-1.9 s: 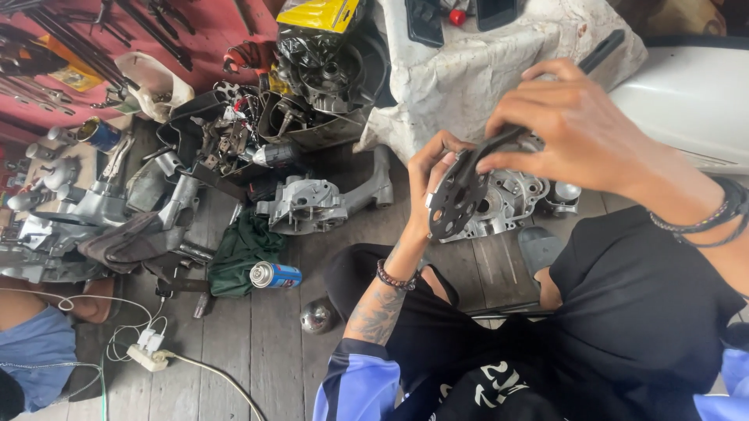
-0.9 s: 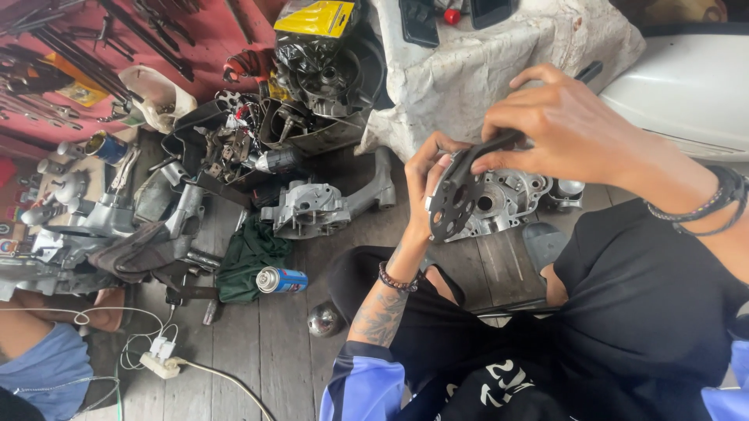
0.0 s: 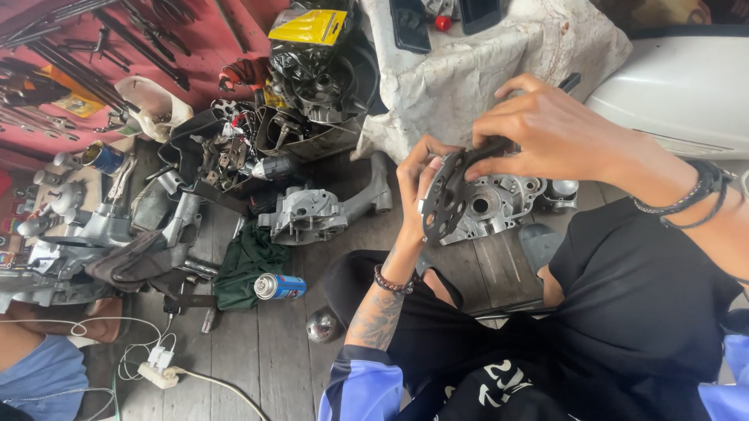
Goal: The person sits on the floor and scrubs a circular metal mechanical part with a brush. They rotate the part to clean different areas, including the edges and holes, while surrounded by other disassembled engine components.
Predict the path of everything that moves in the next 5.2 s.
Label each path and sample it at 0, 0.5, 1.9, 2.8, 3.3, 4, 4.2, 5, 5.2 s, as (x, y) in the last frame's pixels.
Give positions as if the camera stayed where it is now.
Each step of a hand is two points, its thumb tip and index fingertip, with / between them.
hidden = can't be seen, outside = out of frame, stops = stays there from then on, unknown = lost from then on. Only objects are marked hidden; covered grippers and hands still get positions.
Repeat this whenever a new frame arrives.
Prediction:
right hand: (471, 181)/(488, 153) (473, 167)/(492, 143) (469, 183)/(487, 156) (469, 183)/(488, 155) (475, 179)/(493, 149) (471, 183)/(491, 154) (469, 183)/(490, 152) (470, 172)/(501, 151) (468, 174)/(504, 153)

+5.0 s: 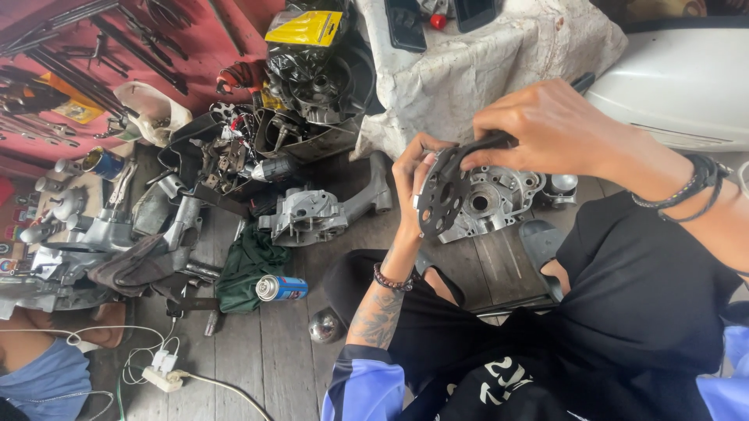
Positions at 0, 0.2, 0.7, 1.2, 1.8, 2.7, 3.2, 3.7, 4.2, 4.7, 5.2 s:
long dark scrubbing brush: (501, 139) (501, 139) (505, 134) (499, 146) (508, 132) (506, 139) (514, 124) (503, 144) (509, 134) (507, 141) (515, 127)
left hand: (432, 149)/(456, 155) (430, 150)/(456, 154) (432, 148)/(455, 154) (434, 150)/(459, 155) (434, 150)/(456, 156) (442, 152)/(464, 156) (444, 151)/(462, 160) (447, 152)/(466, 161) (446, 150)/(462, 163) (452, 148)/(455, 171) (448, 146)/(450, 171)
right hand: (467, 168)/(498, 146) (465, 170)/(501, 148) (467, 162)/(500, 142) (464, 179)/(497, 154) (470, 163)/(504, 144) (469, 176)/(499, 147) (477, 158)/(510, 131) (470, 180)/(499, 151) (470, 169)/(499, 142) (471, 172)/(498, 146) (474, 156)/(507, 134)

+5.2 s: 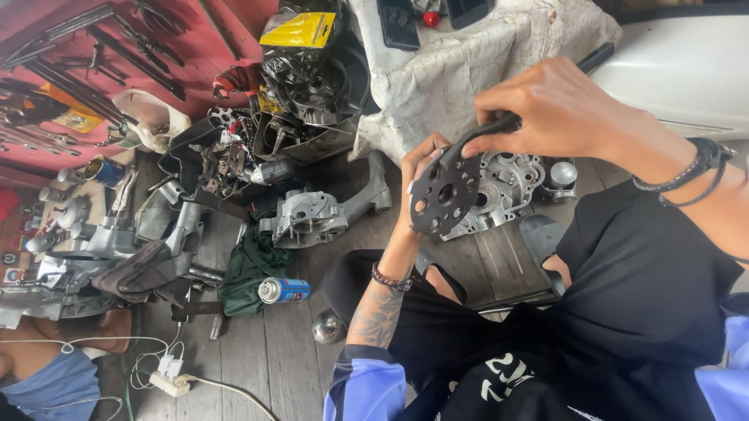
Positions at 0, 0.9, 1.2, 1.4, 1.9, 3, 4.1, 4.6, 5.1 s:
long dark scrubbing brush: (508, 123) (505, 131) (503, 134) (505, 134) (503, 138) (507, 127) (505, 135) (512, 122) (505, 136)
right hand: (468, 154)/(501, 130) (467, 164)/(495, 139) (466, 166)/(496, 141) (468, 168)/(495, 142) (467, 172)/(495, 146) (472, 164)/(499, 135) (468, 172)/(494, 140) (473, 158)/(500, 127) (469, 175)/(494, 142)

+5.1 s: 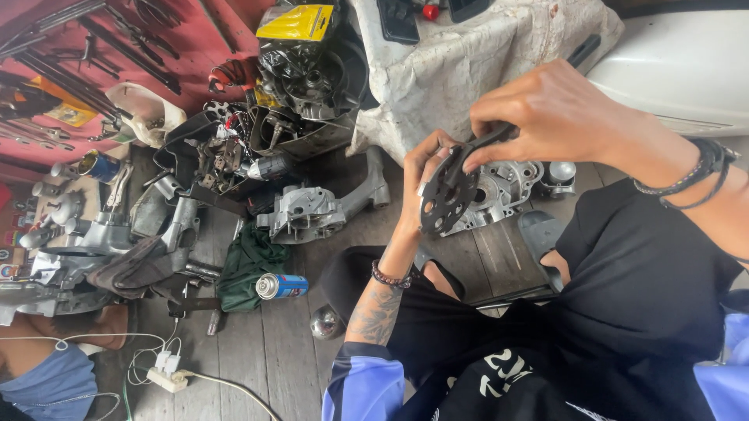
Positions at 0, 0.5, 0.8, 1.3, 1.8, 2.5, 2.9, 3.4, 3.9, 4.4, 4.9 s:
round metal clutch plate with holes: (447, 191) (447, 188) (446, 187) (444, 188) (447, 190) (468, 157) (479, 124) (470, 124) (469, 128) (465, 132) (472, 132)
long dark scrubbing brush: (506, 131) (512, 117) (506, 123) (508, 126) (513, 131) (616, 110) (530, 129) (506, 127) (509, 135) (501, 147) (500, 131)
left hand: (448, 144)/(457, 166) (442, 144)/(452, 163) (445, 144)/(454, 162) (438, 142)/(457, 155) (442, 145)/(462, 155) (446, 140)/(472, 126) (454, 113)/(480, 101) (455, 103)/(479, 93) (463, 105)/(482, 94) (465, 108)/(480, 94) (459, 105)/(482, 103)
right hand: (468, 170)/(494, 136) (474, 151)/(498, 121) (472, 159)/(494, 128) (474, 156)/(498, 129) (477, 164)/(502, 135) (580, 110)/(595, 101) (510, 133)/(512, 125) (490, 130)/(487, 126) (482, 142)/(478, 139) (476, 159)/(473, 149) (481, 147)/(482, 143)

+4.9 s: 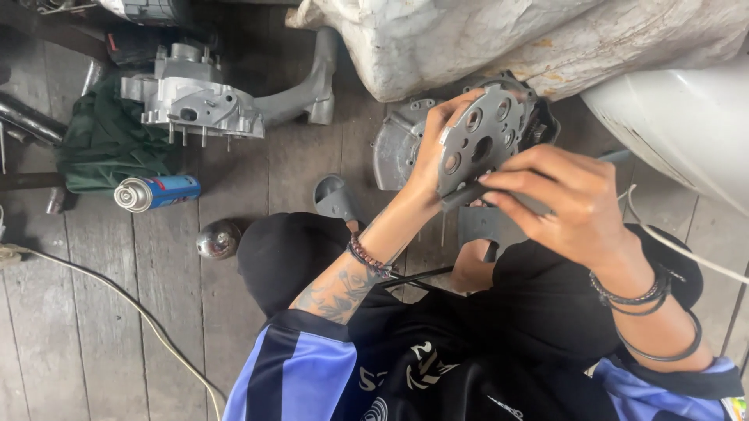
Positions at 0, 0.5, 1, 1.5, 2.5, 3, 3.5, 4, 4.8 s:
long dark scrubbing brush: (521, 179) (527, 170) (541, 166) (544, 159) (532, 187) (555, 172) (546, 179) (526, 197) (541, 183)
left hand: (484, 96)/(515, 106) (494, 104)/(519, 112) (489, 101)/(511, 109) (484, 111)/(476, 93) (512, 96)/(541, 102) (501, 98)/(517, 94) (475, 110)/(491, 107) (514, 108)/(535, 93) (517, 114)/(543, 98)
right hand: (484, 186)/(488, 180) (488, 189)/(489, 183) (495, 183)/(500, 173) (505, 173)/(508, 161) (489, 201)/(484, 196) (511, 183)/(506, 177) (506, 187)/(501, 181) (488, 205)/(482, 200) (506, 186)/(500, 179)

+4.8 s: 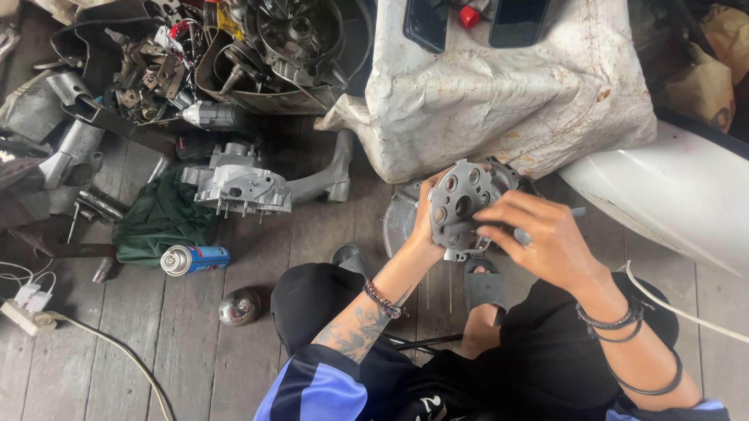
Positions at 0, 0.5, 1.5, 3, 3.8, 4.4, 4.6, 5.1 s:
long dark scrubbing brush: (507, 223) (500, 233) (500, 229) (499, 235) (501, 233) (493, 244) (490, 241) (492, 247)
left hand: (482, 176)/(499, 164) (469, 166)/(491, 163) (474, 168)/(495, 163) (493, 169)/(497, 166) (493, 167)/(494, 170) (468, 165)/(484, 163) (462, 165)/(484, 161) (456, 164)/(480, 161)
right hand: (481, 229)/(474, 221) (474, 236)/(466, 229) (478, 233)/(471, 226) (475, 244)/(469, 235) (477, 236)/(474, 226) (473, 244)/(469, 237) (475, 241)/(470, 236) (467, 247)/(461, 241)

